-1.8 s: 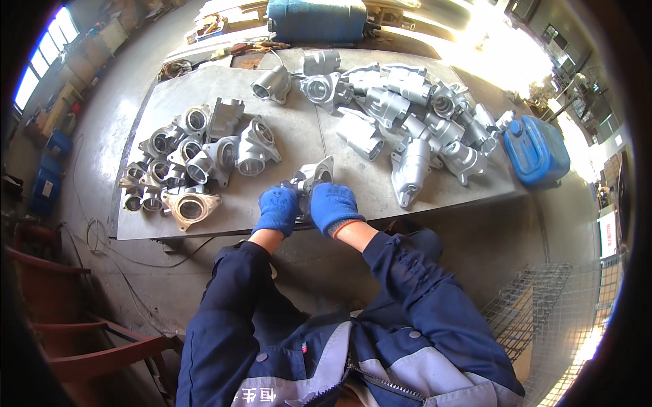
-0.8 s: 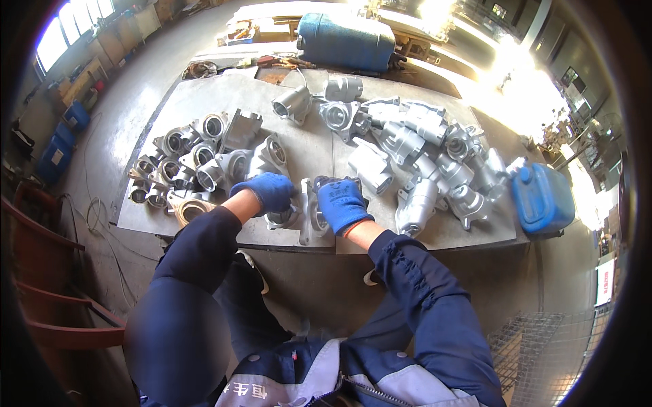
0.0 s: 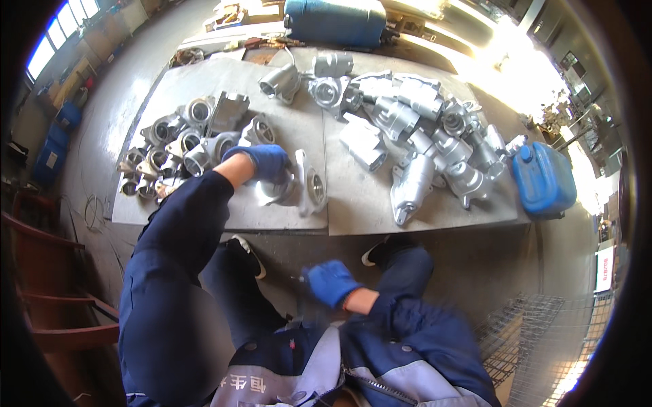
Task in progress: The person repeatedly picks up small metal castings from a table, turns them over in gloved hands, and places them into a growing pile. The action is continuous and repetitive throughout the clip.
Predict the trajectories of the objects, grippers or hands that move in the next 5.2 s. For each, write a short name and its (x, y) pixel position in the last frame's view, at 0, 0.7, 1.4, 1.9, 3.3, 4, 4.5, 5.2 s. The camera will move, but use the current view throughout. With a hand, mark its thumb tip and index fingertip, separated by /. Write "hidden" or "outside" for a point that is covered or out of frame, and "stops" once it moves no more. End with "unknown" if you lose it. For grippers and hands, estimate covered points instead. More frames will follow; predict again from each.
silver flanged metal casting: (291, 184) (293, 190) (304, 200) (305, 201) (307, 204) (305, 218) (300, 208) (278, 207)
small dark deburring tool: (301, 279) (312, 219) hidden hidden (331, 247) (338, 225) (321, 223) (300, 220)
left hand: (279, 182)/(283, 174) (282, 163)/(286, 161) (301, 165)/(301, 168) (303, 162)/(302, 167) (282, 227)/(275, 214) (291, 231)/(306, 195) (278, 218)/(288, 194) (263, 211)/(261, 194)
right hand: (308, 267)/(311, 266) (301, 198)/(304, 201) (322, 179)/(322, 177) (323, 197)/(325, 196) (324, 228)/(323, 224) (342, 228)/(344, 227) (333, 225)/(332, 225) (307, 227)/(307, 228)

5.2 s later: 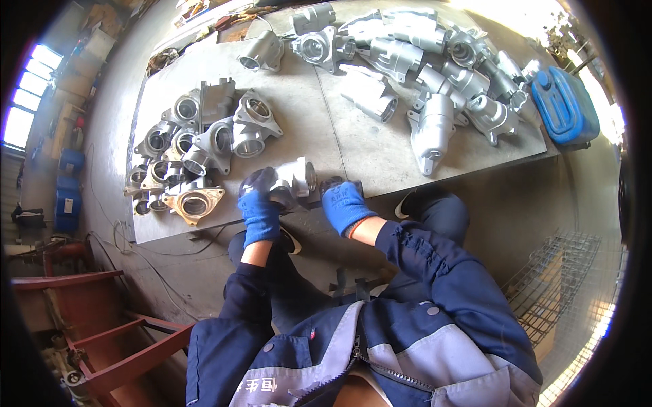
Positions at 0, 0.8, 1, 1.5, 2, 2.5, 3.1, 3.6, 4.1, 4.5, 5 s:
small dark deburring tool: (320, 188) (324, 161) (328, 167) (325, 192) (327, 163) (324, 170) (318, 197) hidden hidden hidden hidden
left hand: (277, 190)/(271, 173) (286, 202)/(278, 174) (285, 204)/(278, 177) (280, 187)/(277, 169) (282, 192)/(278, 174) (285, 189)/(278, 169) (279, 190)/(276, 171) (275, 165)/(273, 143) (302, 184)/(294, 150) (303, 183)/(292, 151) (293, 177)/(280, 141)
right hand: (329, 195)/(330, 195) (331, 158)/(333, 157) (337, 163)/(336, 162) (332, 195)/(332, 194) (336, 163)/(336, 163) (330, 175)/(332, 172) (325, 202)/(328, 202) (304, 183)/(308, 190) (338, 158)/(337, 157) (336, 174)/(337, 175) (315, 195)/(322, 181)

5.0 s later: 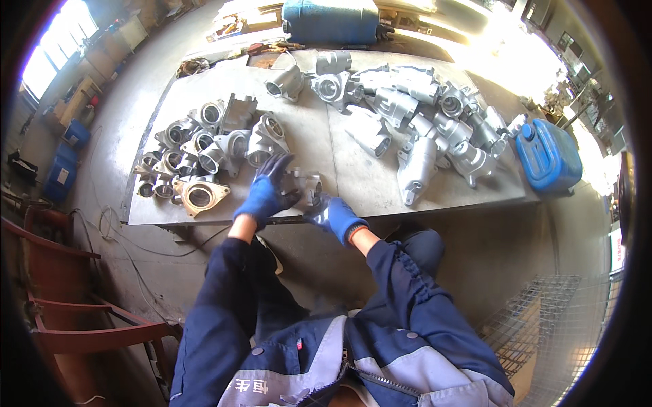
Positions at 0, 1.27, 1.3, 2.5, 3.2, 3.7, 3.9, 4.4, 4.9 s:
silver flanged metal casting: (303, 189) (309, 181) (308, 182) (251, 183) stops
silver flanged metal casting: (368, 131) (368, 131) (368, 131) (368, 131) (338, 144) (325, 187) (336, 184) (329, 192) (335, 192)
small dark deburring tool: hidden hidden hidden (357, 269) (351, 273) (362, 243) (365, 217) (362, 200) (359, 183)
left hand: (293, 191)/(289, 157) (308, 199)/(313, 166) (308, 200)/(313, 166) (308, 172)/(300, 136) (330, 154)/(325, 142) (354, 177)/(350, 173) (343, 180)/(352, 159) (327, 205)/(341, 172) (328, 204)/(341, 179)
right hand: (308, 212)/(316, 203) (335, 182)/(335, 183) (335, 183)/(335, 183) (347, 256)/(340, 261) (340, 258)/(331, 260) (355, 243)/(353, 240) (365, 217)/(365, 221) (349, 223)/(348, 226) (364, 191)/(365, 188)

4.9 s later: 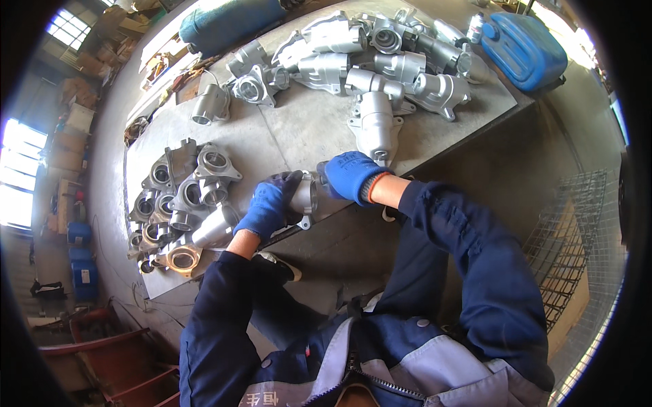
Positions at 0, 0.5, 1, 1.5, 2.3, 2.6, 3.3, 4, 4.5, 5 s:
silver flanged metal casting: (300, 196) (291, 188) (296, 195) (298, 197) (301, 201) (299, 197) (300, 183) (307, 175) (295, 189) (302, 173)
small dark deburring tool: (320, 175) (318, 181) (328, 185) (320, 177) (327, 206) (327, 207) (332, 177) hidden hidden (342, 173)
left hand: (300, 210)/(301, 179) (295, 207)/(288, 167) (298, 209)/(296, 173) (299, 212)/(299, 176) (299, 217)/(302, 177) (299, 213)/(301, 175) (292, 189)/(287, 160) (293, 181)/(290, 160) (287, 186)/(287, 169) (295, 193)/(288, 154)
right hand: (328, 182)/(330, 177) (328, 182)/(330, 182) (330, 192)/(332, 188) (327, 182)/(329, 182) (328, 206)/(332, 205) (320, 210)/(327, 207) (302, 159)/(308, 170) (333, 161)/(336, 162) (320, 192)/(323, 189) (316, 163)/(324, 169)

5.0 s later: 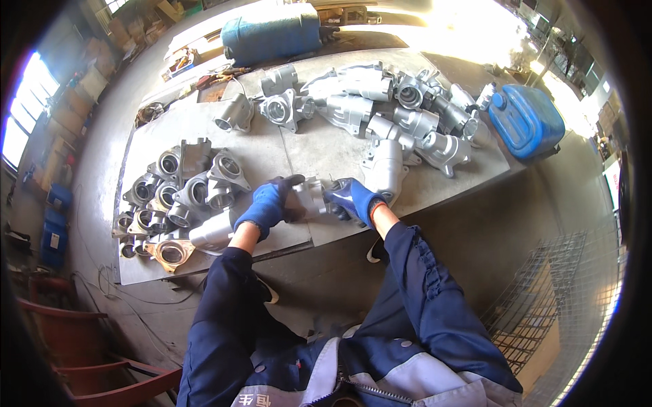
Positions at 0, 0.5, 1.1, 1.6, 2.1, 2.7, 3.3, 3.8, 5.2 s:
small dark deburring tool: (346, 207) (346, 215) (347, 224) (365, 251) (341, 211) (344, 206) (347, 200) (332, 219) hidden
left hand: (299, 216)/(300, 179) (300, 209)/(301, 178) (298, 207)/(294, 180) (332, 226)/(333, 203) (305, 233)/(290, 202) (312, 238)/(301, 212) (315, 237)/(299, 208) (311, 227)/(290, 204) (305, 170)/(306, 171)
right hand: (325, 192)/(330, 200) (335, 188)/(337, 189) (339, 223)/(340, 223) (357, 256)/(358, 247) (344, 216)/(344, 215) (320, 243)/(324, 245) (351, 201)/(355, 200) (333, 222)/(338, 221) (314, 207)/(318, 208)

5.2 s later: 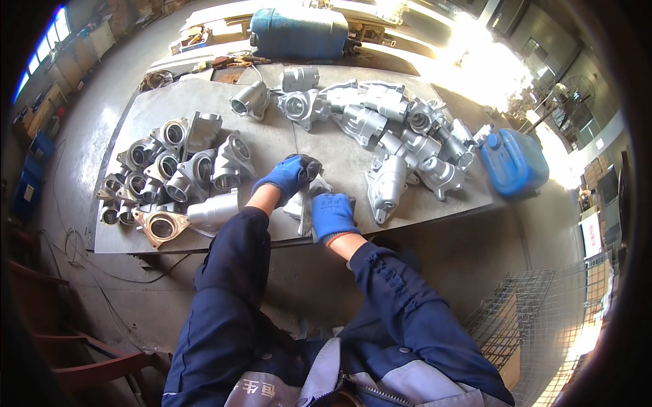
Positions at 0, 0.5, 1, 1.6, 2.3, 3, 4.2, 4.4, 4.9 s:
silver flanged metal casting: (309, 199) (309, 201) (306, 195) (328, 185) (343, 178) (334, 179) (331, 170) (330, 170) (324, 191)
small dark deburring tool: hidden (306, 234) (326, 212) (345, 200) (364, 176) (359, 201) (338, 192) (330, 202) hidden
left hand: (319, 168)/(317, 169) (314, 166)/(313, 166) (277, 201)/(275, 194) (308, 168)/(307, 162) (339, 155)/(338, 157) (331, 144)/(324, 153) (329, 135)/(326, 145) (325, 135)/(321, 145) (321, 169)/(320, 165)
right hand: (317, 205)/(320, 206) (310, 241)/(309, 242) (317, 210)/(322, 205) (342, 168)/(332, 175) (364, 180)/(365, 173) (354, 196)/(358, 198) (337, 200)/(337, 200) (332, 209)/(330, 209) (328, 220)/(335, 202)

